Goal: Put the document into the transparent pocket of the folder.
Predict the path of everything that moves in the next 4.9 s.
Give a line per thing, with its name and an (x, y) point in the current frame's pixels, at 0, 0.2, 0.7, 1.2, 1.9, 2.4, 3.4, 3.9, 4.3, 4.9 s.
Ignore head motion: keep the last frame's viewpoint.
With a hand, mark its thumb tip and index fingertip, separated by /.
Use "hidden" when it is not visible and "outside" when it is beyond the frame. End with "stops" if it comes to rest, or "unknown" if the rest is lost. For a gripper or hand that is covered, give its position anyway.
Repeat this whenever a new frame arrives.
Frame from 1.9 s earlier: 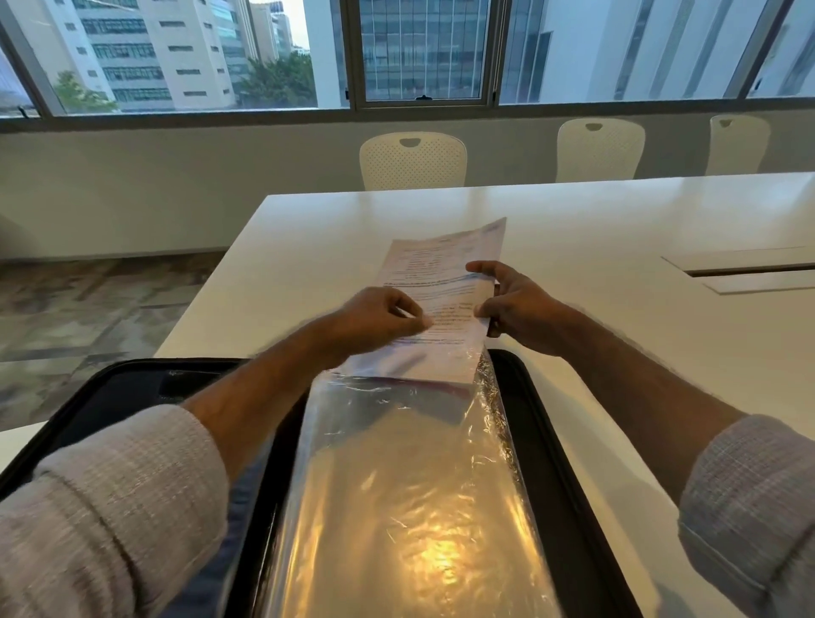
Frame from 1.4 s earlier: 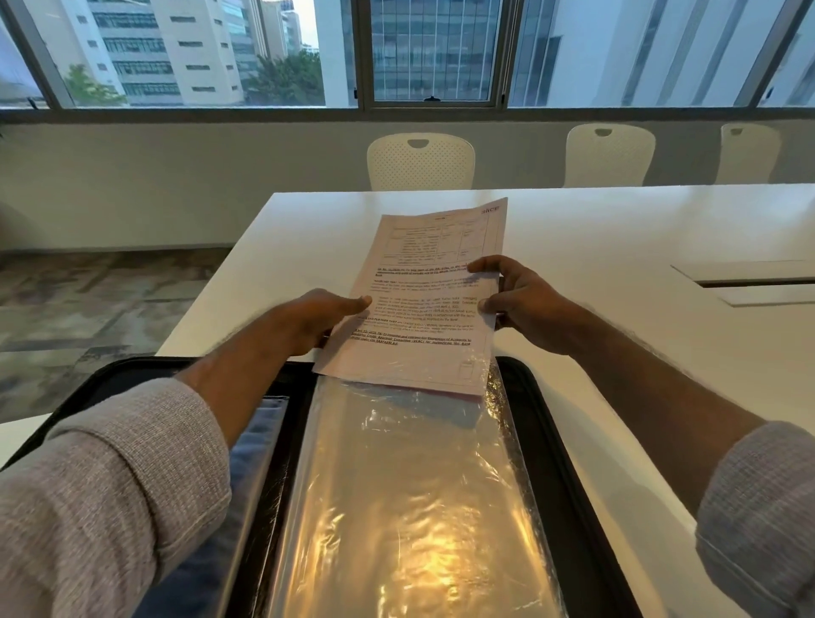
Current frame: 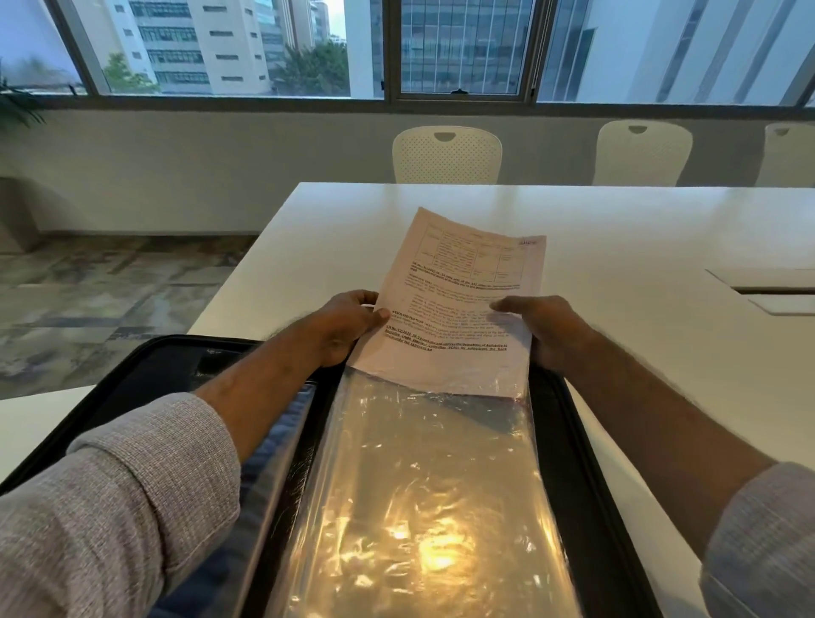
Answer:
printed paper document: (456, 303) (457, 311) (469, 286) (460, 266) (456, 254) (443, 305) (443, 318) (445, 337) (444, 362) (453, 410)
transparent plastic folder pocket: (433, 491) (426, 492) (438, 494) (437, 491) (440, 489) (439, 491) (447, 501) (444, 506) (452, 503) (443, 503)
left hand: (386, 314)/(389, 307) (388, 317)/(386, 312) (387, 368)/(390, 361) (361, 359)/(366, 359) (358, 357)/(360, 355) (372, 361)/(374, 360) (523, 350)/(523, 355) (524, 359)/(524, 360) (525, 359)/(520, 362) (508, 368)/(497, 374)
right hand: (490, 314)/(497, 299) (499, 327)/(493, 306) (506, 313)/(502, 290) (500, 301)/(496, 273) (495, 284)/(491, 260) (486, 313)/(472, 291) (509, 320)/(502, 332) (514, 329)/(509, 335) (510, 336)/(509, 348) (504, 335)/(507, 353)

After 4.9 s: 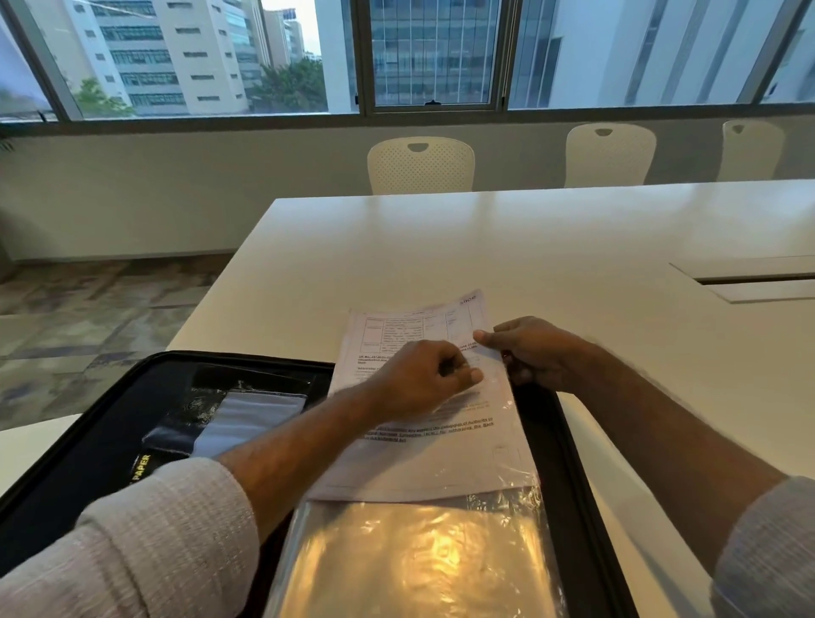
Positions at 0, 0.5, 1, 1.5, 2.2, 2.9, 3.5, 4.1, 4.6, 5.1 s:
printed paper document: (430, 414) (429, 399) (429, 402) (429, 411) (430, 433) (437, 465) (436, 471) (432, 485) stops
transparent plastic folder pocket: (423, 507) (427, 501) (431, 499) (432, 497) stops
left hand: (479, 370)/(469, 376) (449, 352)/(447, 365) (449, 349)/(446, 361) (456, 357)/(451, 367) (449, 350)/(450, 356) (451, 348)/(447, 358) (452, 347)/(447, 352) (448, 344)/(443, 350) (456, 370)/(438, 358) (360, 370)/(357, 365)
right hand: (475, 338)/(479, 355) (470, 331)/(463, 341) (467, 326)/(466, 340) (465, 339)/(481, 343) (419, 322)/(424, 324) (408, 337)/(390, 340) (465, 335)/(456, 344) (476, 320)/(466, 340) (471, 352)/(474, 359) (478, 358)/(471, 345)

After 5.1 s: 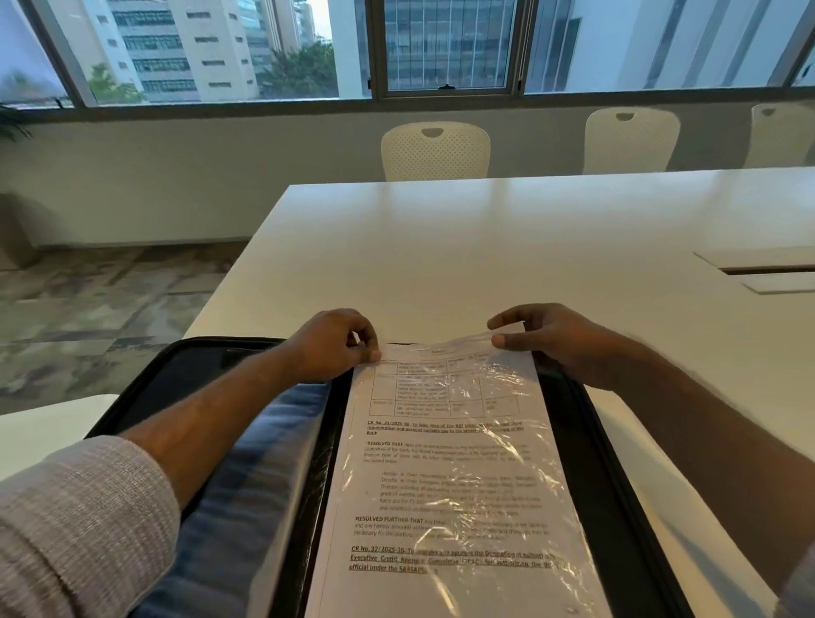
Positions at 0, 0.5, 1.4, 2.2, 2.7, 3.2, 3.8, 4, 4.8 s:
printed paper document: (451, 471) (451, 476) (457, 495) (453, 507) (451, 518) (451, 516) stops
transparent plastic folder pocket: (451, 478) (451, 489) (457, 491) (453, 498) (451, 500) (452, 494) stops
left hand: (377, 356)/(375, 351) (380, 350)/(378, 351) (385, 350)/(386, 351) (426, 344)/(426, 348) (435, 369)/(432, 370) (435, 372)/(435, 364) (449, 351)/(447, 354) (448, 348)/(445, 352) (460, 383)/(446, 374)
right hand: (497, 345)/(490, 333) (492, 354)/(491, 354) (474, 351)/(465, 348) (432, 386)/(446, 371) (444, 360)/(445, 372) (450, 350)/(450, 346) (461, 354)/(452, 357) (453, 355)/(448, 356) (453, 359)/(449, 364)

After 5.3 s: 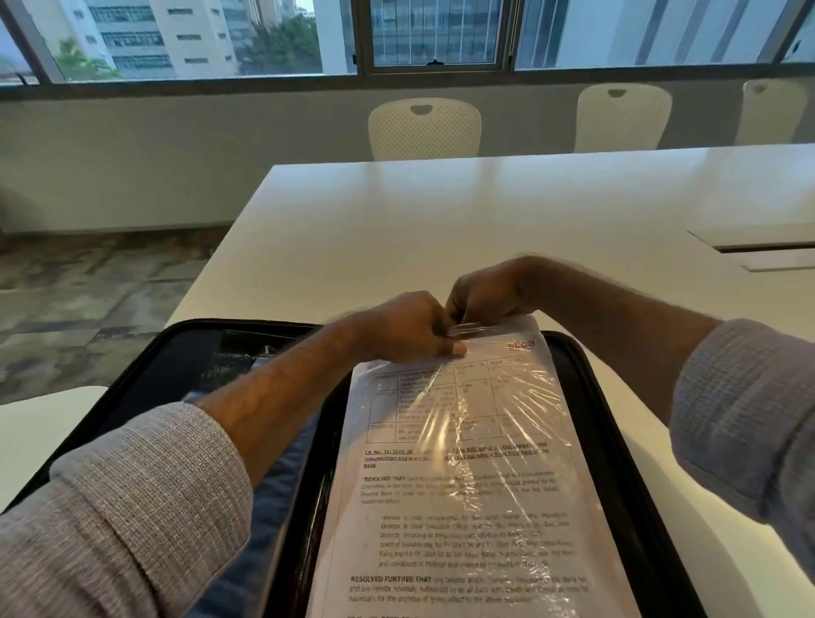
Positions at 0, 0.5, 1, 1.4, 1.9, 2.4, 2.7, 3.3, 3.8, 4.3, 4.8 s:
left hand: (465, 346)/(457, 349) (463, 349)/(454, 352) (460, 347)/(457, 347) (464, 346)/(459, 347) (463, 346)/(462, 347) (462, 344)/(456, 344) (469, 356)/(460, 348) (471, 329)/(461, 324) (446, 319)/(449, 319) (455, 318)/(452, 327) (431, 337)/(440, 338)
right hand: (457, 338)/(451, 344) (456, 333)/(452, 344) (449, 326)/(443, 338) (451, 325)/(448, 335) (468, 334)/(462, 347) (463, 343)/(457, 354) (462, 324)/(460, 333) (514, 317)/(513, 326) (511, 308)/(502, 308) (512, 305)/(500, 303) (501, 316)/(500, 316)

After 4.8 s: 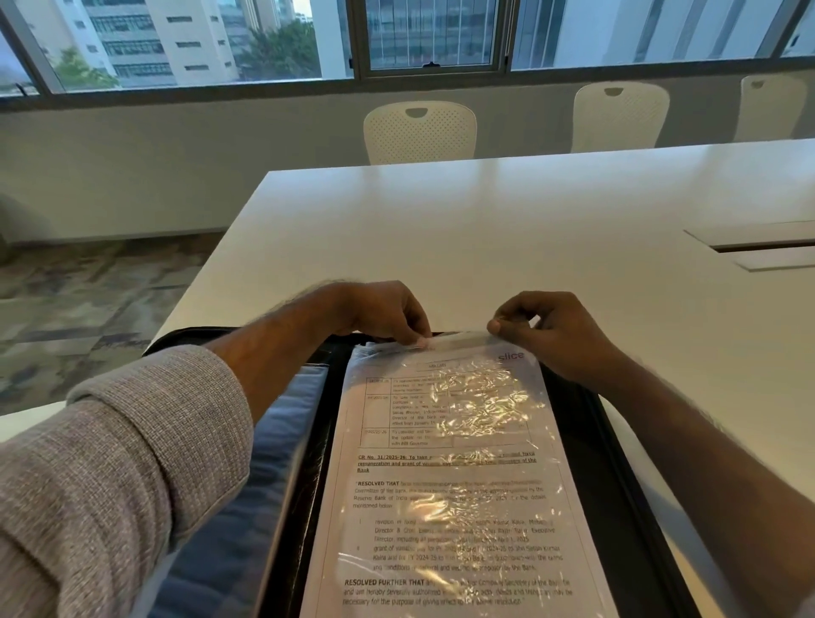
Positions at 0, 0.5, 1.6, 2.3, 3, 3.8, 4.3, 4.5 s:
printed paper document: (447, 493) (451, 493) (454, 484) (459, 481) (460, 484) (462, 488) stops
transparent plastic folder pocket: (447, 477) (451, 475) (454, 471) (459, 471) (460, 471) (462, 475) stops
left hand: (422, 344)/(430, 345) (419, 348)/(426, 355) (431, 341)/(425, 335) (404, 337)/(407, 338) (407, 325)/(414, 325) (422, 319)/(407, 335) (419, 360)/(412, 350) (422, 372)/(413, 344)
right hand: (491, 322)/(490, 322) (472, 314)/(472, 315) (482, 310)/(479, 318) (482, 314)/(482, 317) (483, 309)/(482, 311) (486, 321)/(486, 328) (479, 335)/(481, 344) (484, 327)/(486, 337)

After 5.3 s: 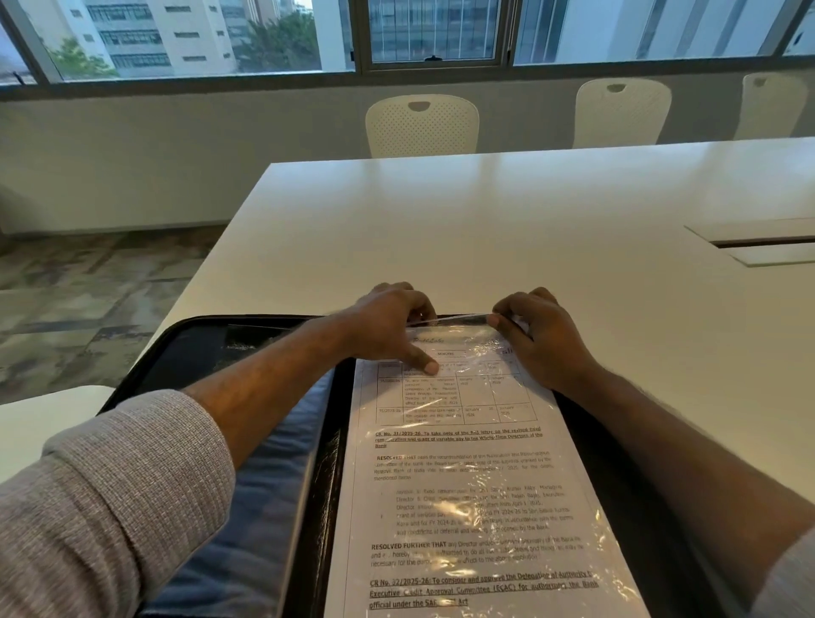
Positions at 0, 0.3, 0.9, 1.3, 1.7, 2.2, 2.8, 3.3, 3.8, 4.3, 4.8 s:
printed paper document: (467, 469) (463, 471) (465, 467) (462, 467) (462, 467) (461, 465) (460, 450) (466, 453) (465, 455) (462, 457) (466, 446)
left hand: (440, 370)/(434, 322) (446, 379)/(437, 350) (448, 358)/(435, 345) (456, 350)/(442, 332) (433, 339)/(429, 336) (445, 357)/(439, 343) (444, 337)/(440, 328) (440, 335)/(440, 332) (464, 354)/(448, 346) (458, 339)/(453, 351) (405, 304)/(398, 302)
right hand: (491, 316)/(490, 320) (489, 316)/(490, 328) (489, 315)/(487, 324) (498, 309)/(490, 313) (497, 305)/(489, 311) (495, 311)/(488, 319) (498, 311)/(493, 318) (493, 315)/(493, 323) (497, 306)/(494, 319) (496, 308)/(493, 316) (523, 305)/(523, 295)

